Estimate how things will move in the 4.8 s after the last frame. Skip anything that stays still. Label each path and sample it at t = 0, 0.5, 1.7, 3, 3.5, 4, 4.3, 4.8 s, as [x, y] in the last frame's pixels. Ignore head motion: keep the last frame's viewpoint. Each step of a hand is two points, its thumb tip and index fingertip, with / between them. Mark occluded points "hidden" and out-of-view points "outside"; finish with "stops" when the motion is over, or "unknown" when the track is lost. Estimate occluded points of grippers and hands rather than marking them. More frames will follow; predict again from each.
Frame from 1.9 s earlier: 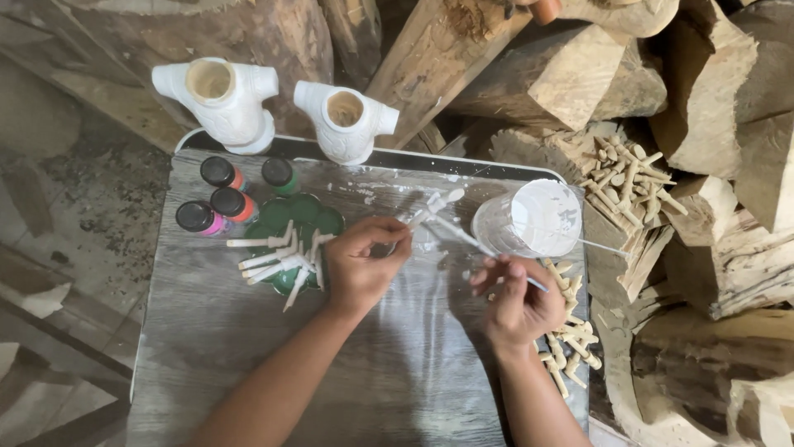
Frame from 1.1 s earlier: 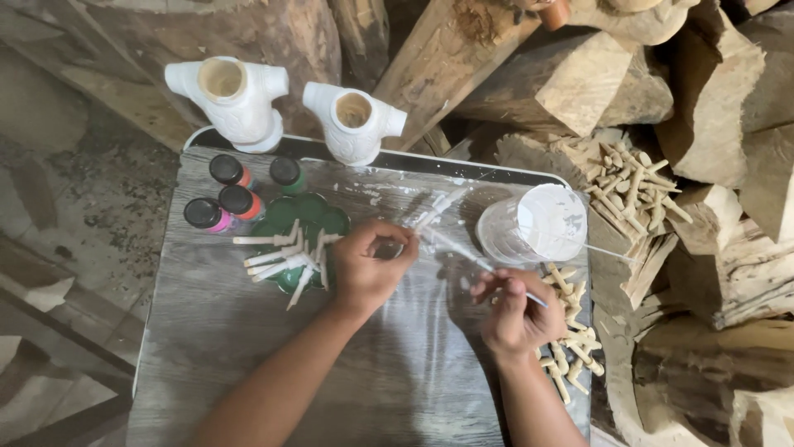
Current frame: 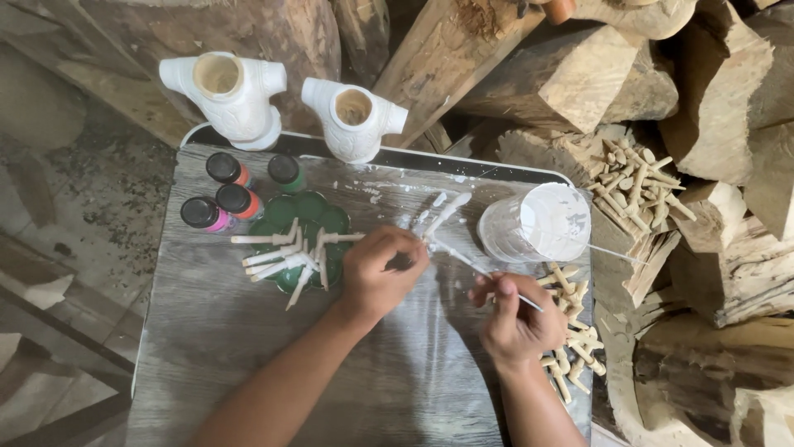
thin paintbrush with blue handle: [485, 273] [498, 260] [492, 262] [487, 266] [498, 257] [485, 267] [485, 267] [498, 259]
left hand: [423, 241]/[417, 260] [422, 240]/[414, 257] [419, 241]/[408, 257] [419, 241]/[404, 258] [415, 240]/[399, 254] [415, 241]/[399, 254] [415, 241]/[396, 253] [416, 240]/[397, 247]
right hand: [508, 282]/[499, 284] [522, 281]/[513, 273] [521, 275]/[506, 273] [519, 282]/[505, 279] [530, 274]/[516, 270] [513, 279]/[499, 278] [514, 277]/[500, 275] [532, 272]/[517, 268]

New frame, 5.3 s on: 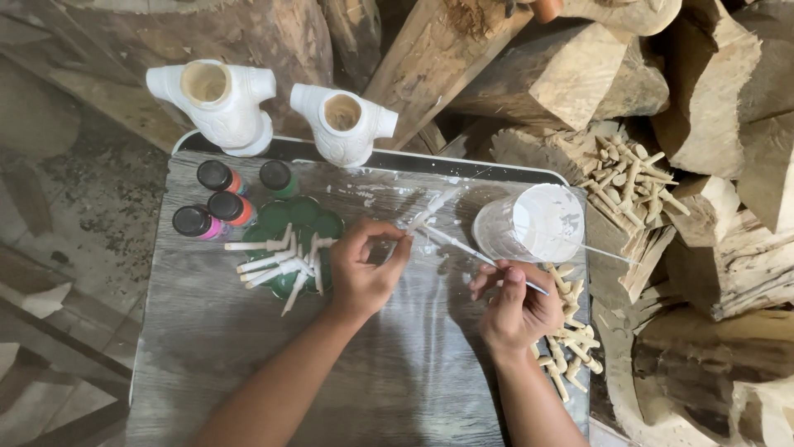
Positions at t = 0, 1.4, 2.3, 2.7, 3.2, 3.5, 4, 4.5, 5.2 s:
thin paintbrush with blue handle: [485, 260] [485, 262] [487, 258] [492, 255] [485, 260] [483, 259] [498, 254] [478, 270] [471, 273]
right hand: [515, 271]/[502, 270] [519, 273]/[504, 272] [522, 265]/[506, 266] [527, 264]/[511, 263] [519, 269]/[503, 268] [516, 269]/[502, 268] [533, 268]/[519, 264] [506, 281]/[496, 280] [491, 288]/[485, 285]

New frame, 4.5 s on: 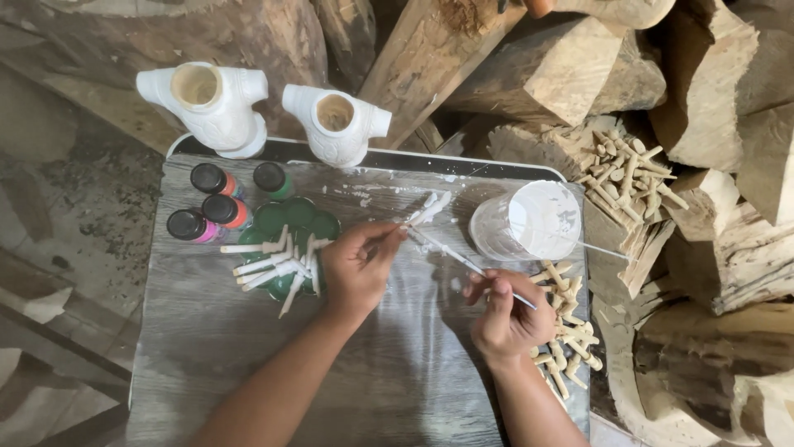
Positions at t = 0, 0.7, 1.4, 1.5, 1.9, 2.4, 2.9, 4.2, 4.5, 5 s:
thin paintbrush with blue handle: [475, 269] [468, 273] [476, 263] [486, 253] [489, 250] [493, 249] [492, 248] [489, 258] [494, 248] [575, 239]
right hand: [503, 280]/[493, 280] [488, 288]/[482, 284] [501, 274]/[492, 272] [513, 266]/[498, 265] [511, 265]/[500, 263] [520, 264]/[504, 261] [518, 265]/[504, 261] [518, 270]/[503, 269] [521, 264]/[507, 262] [587, 287]/[581, 270]

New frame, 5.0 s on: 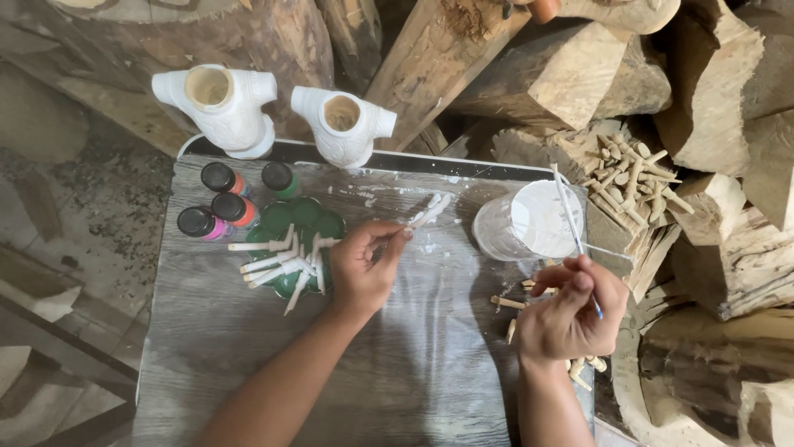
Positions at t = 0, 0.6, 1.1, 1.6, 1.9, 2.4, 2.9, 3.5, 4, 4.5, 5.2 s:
thin paintbrush with blue handle: [577, 238] [554, 226] stops
white-painted wooden puppet limb: [428, 215] [427, 214] [426, 214] [425, 213] [427, 211] [432, 216] [436, 221] [436, 235] [297, 232] [287, 233] [285, 229]
left hand: [409, 237]/[403, 231] [405, 235]/[403, 229] [408, 235]/[404, 228] [408, 235]/[403, 229] [408, 235]/[403, 227] [412, 234]/[408, 229] [415, 238]/[413, 233] [410, 250]/[412, 243] [270, 242]/[268, 234] [258, 232]/[260, 228] [255, 228]/[261, 227]
right hand: [588, 286]/[583, 269] [543, 247]/[554, 234] [538, 246]/[561, 236] [582, 294]/[583, 296] [469, 309]/[450, 307] [436, 277]/[415, 284] [424, 275]/[410, 287] [425, 275]/[411, 287] stops

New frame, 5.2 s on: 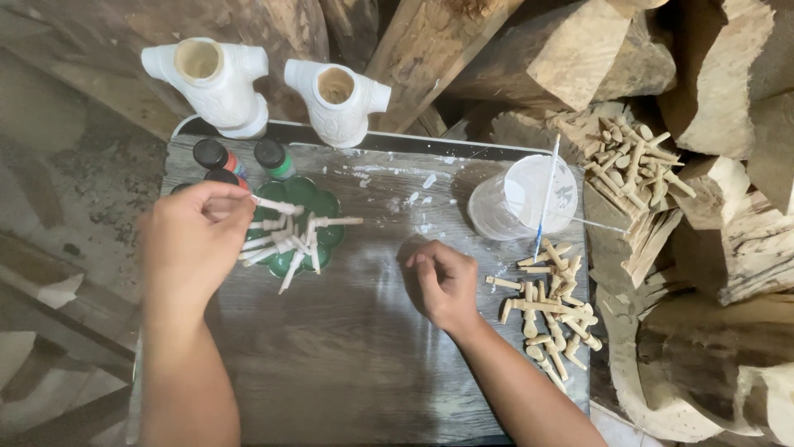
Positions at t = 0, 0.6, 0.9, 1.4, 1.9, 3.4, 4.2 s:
white-painted wooden puppet limb: [277, 206] [284, 198] [286, 197] [290, 193] [295, 202] stops
white-painted wooden puppet leg with foot: [264, 225] hidden hidden hidden hidden [272, 236] [282, 247]
green flower-shaped paint palette: [292, 226] [292, 226] [292, 226] [292, 226] [292, 226] [301, 227] [310, 233]
left hand: [246, 205]/[252, 203] [257, 192]/[256, 188] [257, 190]/[259, 186] [260, 194]/[265, 184] [308, 236]/[300, 233] [240, 256]/[242, 249] [242, 250]/[259, 239]
right hand: [421, 254]/[410, 269] [418, 254]/[403, 265] [418, 252]/[402, 265] [420, 255]/[405, 267] [383, 268]/[377, 259] [378, 277]/[357, 267] [374, 280]/[361, 262]

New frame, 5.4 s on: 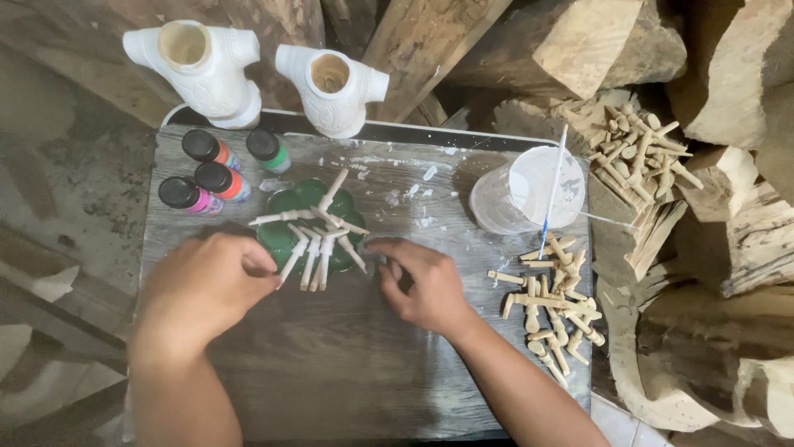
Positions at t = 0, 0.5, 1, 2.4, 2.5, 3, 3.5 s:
white-painted wooden puppet leg with foot: [293, 258] [294, 258] [291, 265] [358, 213] [358, 216] [354, 238] [356, 234]
left hand: [274, 280]/[273, 279] [274, 288]/[275, 284] [261, 289]/[261, 280] [338, 218]/[342, 210] [333, 220]/[336, 204] [350, 230]/[324, 176] [342, 216]/[341, 195]
right hand: [388, 268]/[367, 250] [388, 268]/[370, 257] [387, 268]/[371, 259] [385, 268]/[373, 264] [386, 268]/[372, 264] [386, 267]/[374, 262] [394, 259]/[389, 247]

